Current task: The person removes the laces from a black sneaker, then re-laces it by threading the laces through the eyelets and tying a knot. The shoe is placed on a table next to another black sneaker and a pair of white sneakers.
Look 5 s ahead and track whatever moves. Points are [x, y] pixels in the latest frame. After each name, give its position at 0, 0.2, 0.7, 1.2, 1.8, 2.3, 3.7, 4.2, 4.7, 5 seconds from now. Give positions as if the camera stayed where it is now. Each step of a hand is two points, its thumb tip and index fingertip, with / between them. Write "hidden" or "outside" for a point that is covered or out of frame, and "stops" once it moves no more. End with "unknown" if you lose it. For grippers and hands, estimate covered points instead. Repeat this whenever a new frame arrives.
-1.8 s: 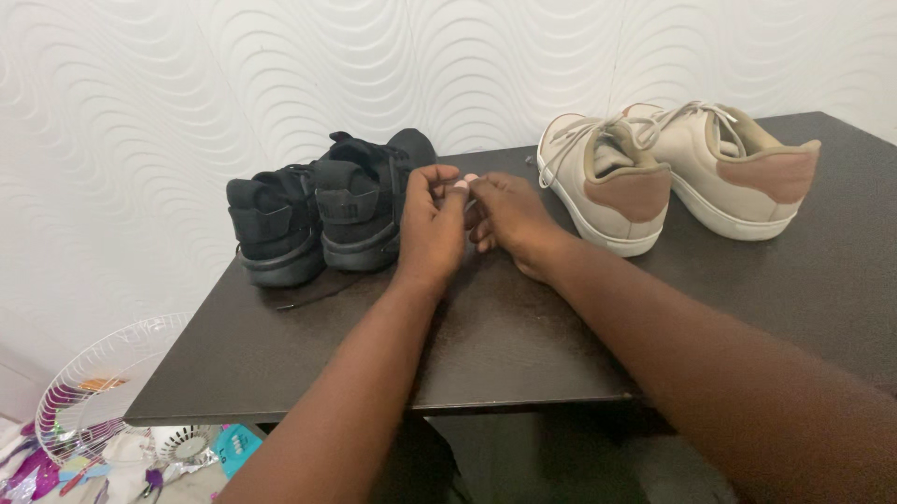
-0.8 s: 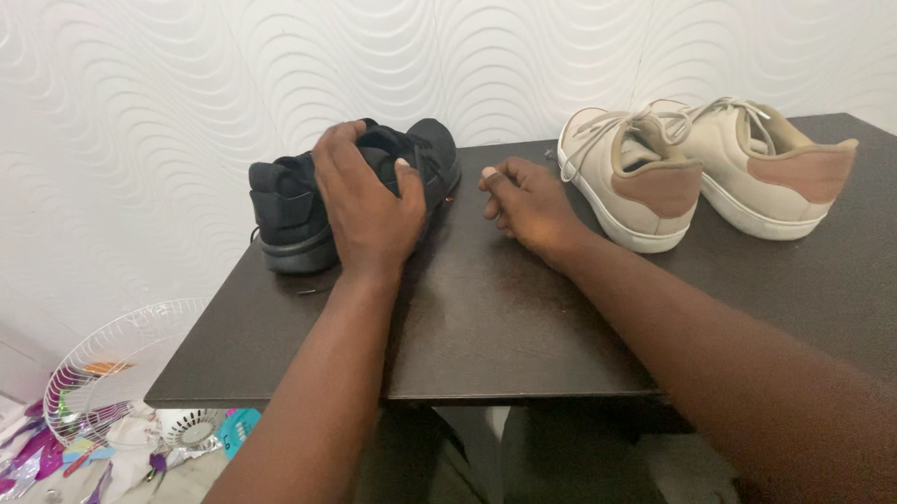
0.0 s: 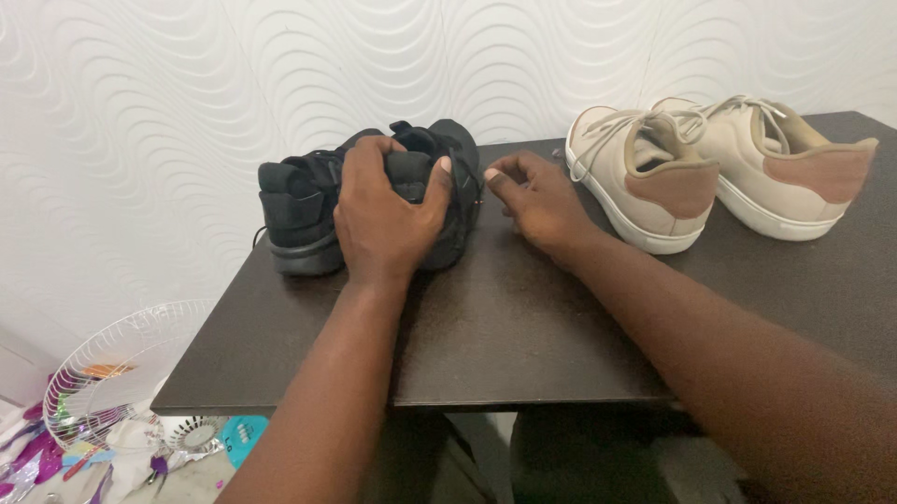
black sneaker: [421, 175] [426, 172] [475, 159] [486, 116] [489, 116] [495, 111] [466, 116] [464, 120] [463, 119] [452, 128]
black shoelace: [460, 161] [465, 166] [454, 131] [462, 105] [466, 110] [470, 108] [435, 123] stops
left hand: [442, 164]/[398, 154] [449, 159]/[410, 162] [459, 152]/[437, 176] [508, 202]/[476, 193] [411, 170]/[400, 162] [407, 151]/[403, 147] [440, 151]/[419, 149] [453, 151]/[441, 156] [422, 147]/[419, 155] [422, 150]/[419, 153]
right hand: [488, 174]/[493, 177] [486, 180]/[492, 174] [495, 150]/[511, 134] [498, 157]/[537, 93] [518, 161]/[545, 92] [519, 158]/[549, 89] [491, 181]/[520, 88] [491, 177]/[517, 92] [485, 173]/[517, 90] [491, 170]/[525, 104]

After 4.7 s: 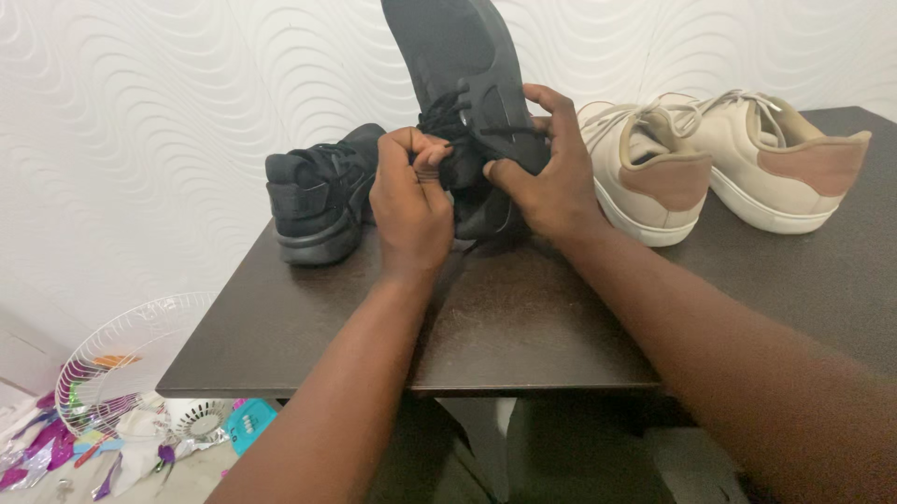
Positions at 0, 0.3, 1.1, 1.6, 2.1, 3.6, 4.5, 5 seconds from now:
black sneaker: [474, 112] [463, 120] [458, 125] [467, 152] [462, 134] [465, 122] [476, 117] [479, 126]
black shoelace: [443, 118] [441, 124] [434, 122] [435, 135] [441, 121] [443, 121] [463, 105] [462, 109]
left hand: [431, 143]/[428, 151] [430, 146]/[428, 148] [432, 144]/[427, 155] [393, 143]/[405, 152] [429, 148]/[428, 150] [459, 147]/[452, 145] [471, 155]/[454, 150] [437, 147]/[437, 146]
right hand: [492, 169]/[525, 88] [498, 167]/[533, 102] [483, 168]/[549, 92] [488, 157]/[540, 95] [484, 166]/[525, 112] [497, 167]/[517, 95] [532, 150]/[549, 79] [523, 160]/[549, 88]

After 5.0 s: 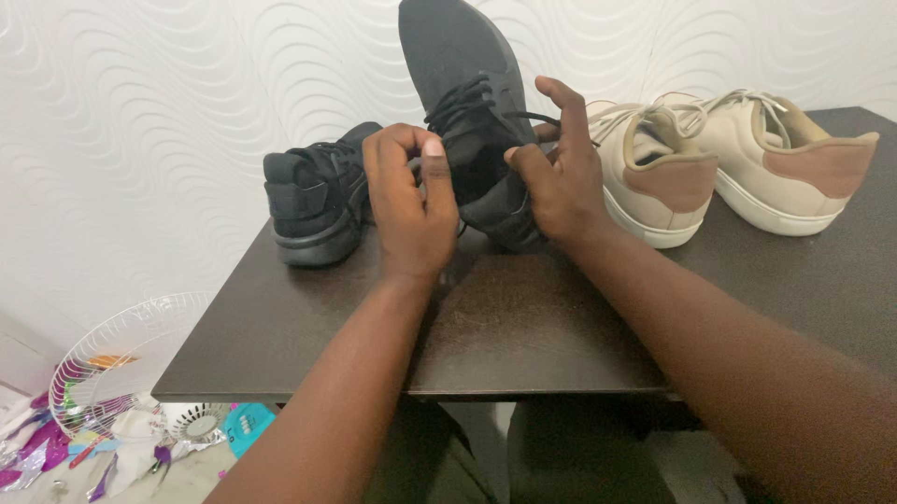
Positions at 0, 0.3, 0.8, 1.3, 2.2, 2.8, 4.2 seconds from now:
black shoelace: [457, 106] [454, 111] [448, 103] [446, 108] [438, 116] [436, 119] [485, 80]
left hand: [431, 145]/[432, 144] [347, 150]/[359, 142] [442, 147]/[398, 110] [440, 154]/[417, 93] [467, 156]/[457, 146] [459, 172]/[447, 159] [466, 155]/[441, 137]
right hand: [519, 158]/[544, 85] [527, 149]/[556, 76] [508, 159]/[533, 74] [502, 166]/[528, 75] [495, 168]/[522, 75] [496, 173]/[515, 83] [544, 142]/[535, 96]

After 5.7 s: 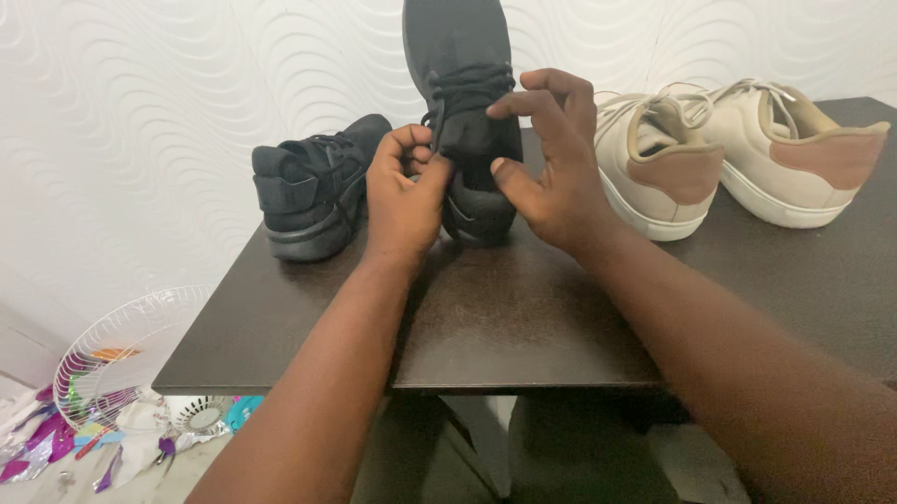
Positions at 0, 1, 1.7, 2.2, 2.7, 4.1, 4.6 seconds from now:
black sneaker: [468, 115] [483, 109] [488, 107] [485, 107] [470, 119] [465, 114] [459, 117]
black shoelace: [465, 87] [480, 87] [488, 86] [480, 85] [468, 92] [464, 86] [457, 87]
left hand: [448, 159]/[433, 135] [445, 151]/[436, 136] [454, 138]/[443, 134] [442, 129]/[438, 131] [427, 131]/[428, 140] stops
right hand: [502, 170]/[498, 116] [490, 160]/[481, 137] [490, 164]/[497, 133] [481, 159]/[478, 148] [538, 147]/[527, 171] [496, 163]/[490, 162] [517, 127]/[516, 87]

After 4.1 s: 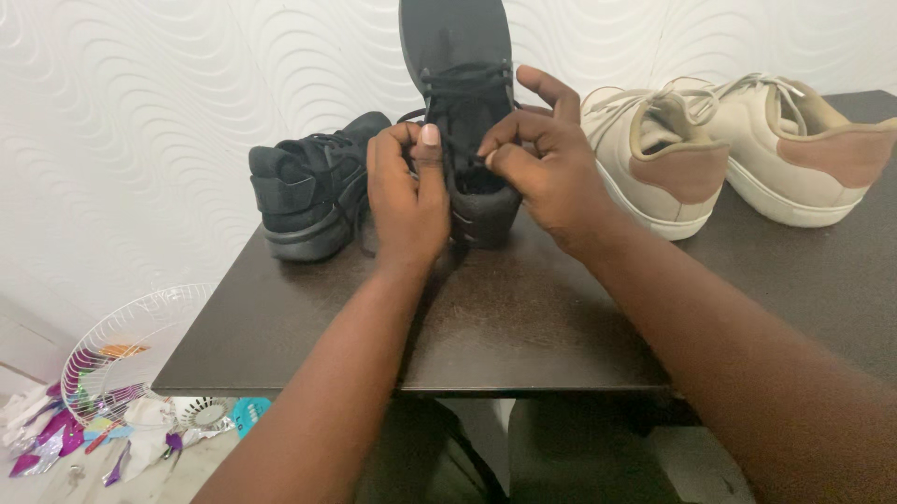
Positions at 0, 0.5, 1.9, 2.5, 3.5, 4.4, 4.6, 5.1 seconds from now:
black sneaker: [467, 112] [461, 115] [474, 104] [456, 116] [458, 113] [453, 120] stops
right hand: [499, 162]/[492, 161] [520, 125]/[519, 85] [455, 163]/[460, 136] [551, 109]/[551, 110] [465, 169]/[469, 155] [595, 93]/[581, 100] [618, 96]/[611, 99] [517, 115]/[510, 124]

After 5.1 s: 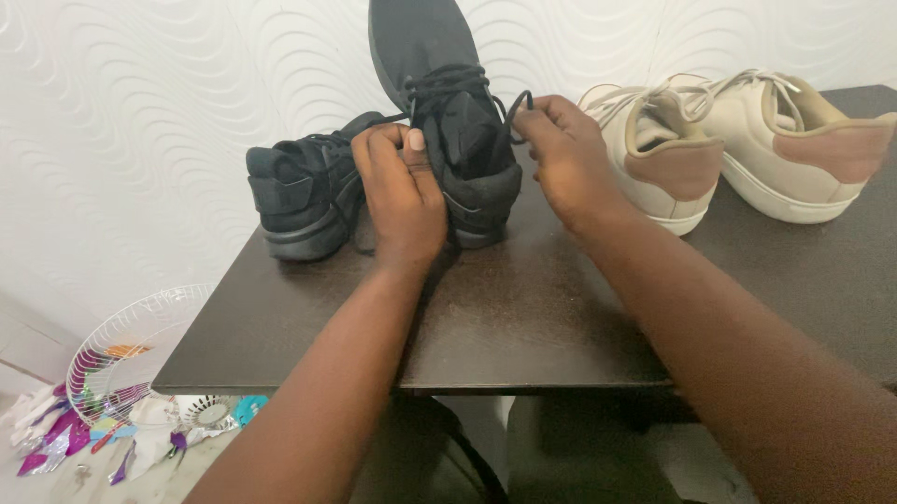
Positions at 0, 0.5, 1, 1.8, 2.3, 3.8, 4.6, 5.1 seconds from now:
black sneaker: [448, 118] [448, 119] [455, 123] [462, 137] [471, 118] [479, 94] [479, 104] [476, 114]
black shoelace: [462, 87] [479, 94] [469, 89] [456, 100] [468, 84] [496, 74] [505, 75] [465, 86]
left hand: [416, 135]/[411, 138] [413, 135]/[411, 141] [417, 137]/[412, 141] [418, 142]/[417, 150] [432, 136]/[424, 139] [501, 113]/[492, 98] [508, 107]/[491, 75] [401, 101]/[404, 92]
right hand: [518, 113]/[511, 122] [606, 105]/[585, 102] [534, 135]/[529, 137] [508, 122]/[501, 130] [527, 98]/[522, 93] [526, 100]/[524, 87] [534, 97]/[531, 79] [533, 96]/[528, 81]

